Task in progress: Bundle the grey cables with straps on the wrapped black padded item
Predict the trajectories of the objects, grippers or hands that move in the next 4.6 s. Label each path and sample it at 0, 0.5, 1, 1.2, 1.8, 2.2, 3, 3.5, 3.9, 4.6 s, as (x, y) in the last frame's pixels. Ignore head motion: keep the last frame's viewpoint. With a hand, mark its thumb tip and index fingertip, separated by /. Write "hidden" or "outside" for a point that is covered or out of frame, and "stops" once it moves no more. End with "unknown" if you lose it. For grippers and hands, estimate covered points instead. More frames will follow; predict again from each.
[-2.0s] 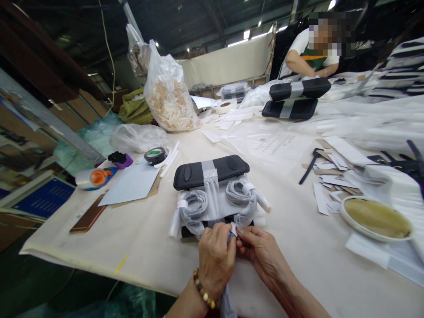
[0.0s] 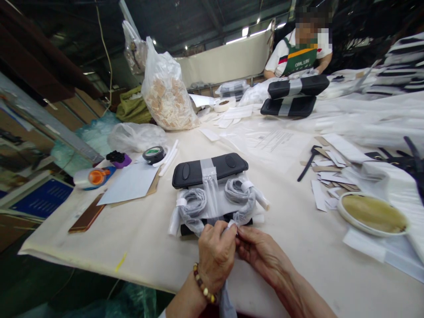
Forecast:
left hand: (231, 232)/(237, 229) (232, 232)/(237, 225) (231, 233)/(237, 226) (232, 235)/(238, 228) (231, 230)/(234, 230) (231, 229)/(236, 230) (231, 229)/(235, 230) (235, 235)/(238, 230) (238, 239)/(238, 230) (235, 232)/(236, 231)
right hand: (238, 228)/(235, 230) (239, 228)/(237, 229) (236, 227)/(236, 234) (236, 226)/(237, 235) (238, 227)/(240, 236) (238, 227)/(239, 234) (238, 226)/(242, 237) (237, 227)/(245, 234) (243, 232)/(245, 236) (247, 234)/(248, 234)

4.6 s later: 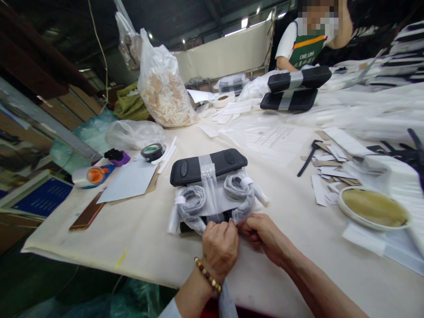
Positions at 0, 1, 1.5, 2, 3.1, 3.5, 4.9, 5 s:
right hand: (248, 230)/(249, 230) outside outside outside (235, 222)/(244, 231) (236, 221)/(244, 230) (240, 225)/(242, 222) (240, 225)/(241, 221)

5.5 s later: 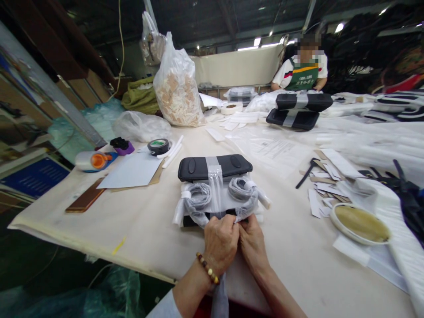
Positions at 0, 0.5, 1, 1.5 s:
left hand: (233, 221)/(238, 226) (244, 234)/(240, 228) (207, 209)/(206, 210) (240, 235)/(237, 224)
right hand: (238, 222)/(239, 218) (244, 231)/(245, 231) (251, 212)/(248, 213) (253, 232)/(243, 219)

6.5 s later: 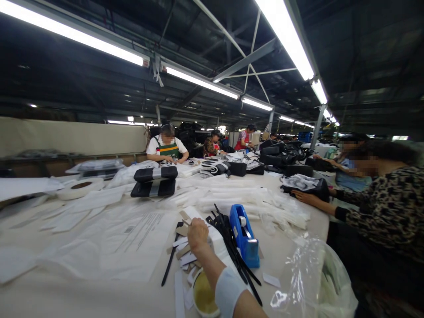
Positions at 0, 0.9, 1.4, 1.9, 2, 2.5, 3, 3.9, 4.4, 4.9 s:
white and brown cardboard strip: (187, 218) outside outside outside outside outside outside outside outside outside

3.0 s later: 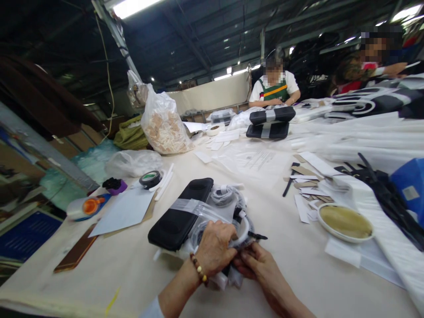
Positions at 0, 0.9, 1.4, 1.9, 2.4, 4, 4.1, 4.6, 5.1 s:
white and brown cardboard strip: (235, 242) (236, 247) (237, 246) (236, 245) (237, 247) (239, 244) (239, 246) (239, 248) (239, 253)
left hand: (231, 247)/(234, 242) (230, 246)/(231, 252) (233, 246)/(234, 255) (225, 248)/(233, 253) (229, 250)/(236, 257) (235, 251)/(235, 250) (235, 250)/(235, 250) (235, 247)/(235, 252) (235, 247)/(236, 254)
right hand: (238, 250)/(236, 246) (234, 254)/(233, 258) (236, 249)/(237, 263) (236, 248)/(236, 261) (236, 249)/(237, 259) (238, 250)/(238, 257) (239, 249)/(238, 257) (238, 248)/(240, 265) (240, 248)/(245, 261)

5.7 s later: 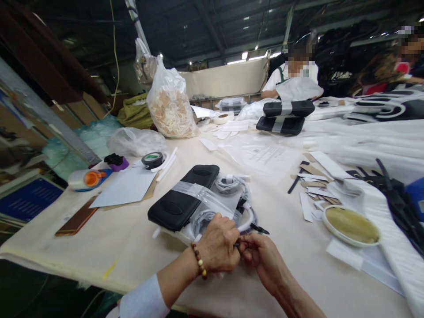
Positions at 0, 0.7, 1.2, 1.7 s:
white and brown cardboard strip: (238, 242) (237, 236) stops
left hand: (235, 245)/(233, 246) (232, 233)/(235, 230) (229, 233)/(235, 226) (238, 243)/(237, 248)
right hand: (245, 238)/(243, 245) (242, 237)/(238, 243) (236, 227)/(240, 242) (237, 228)/(245, 245)

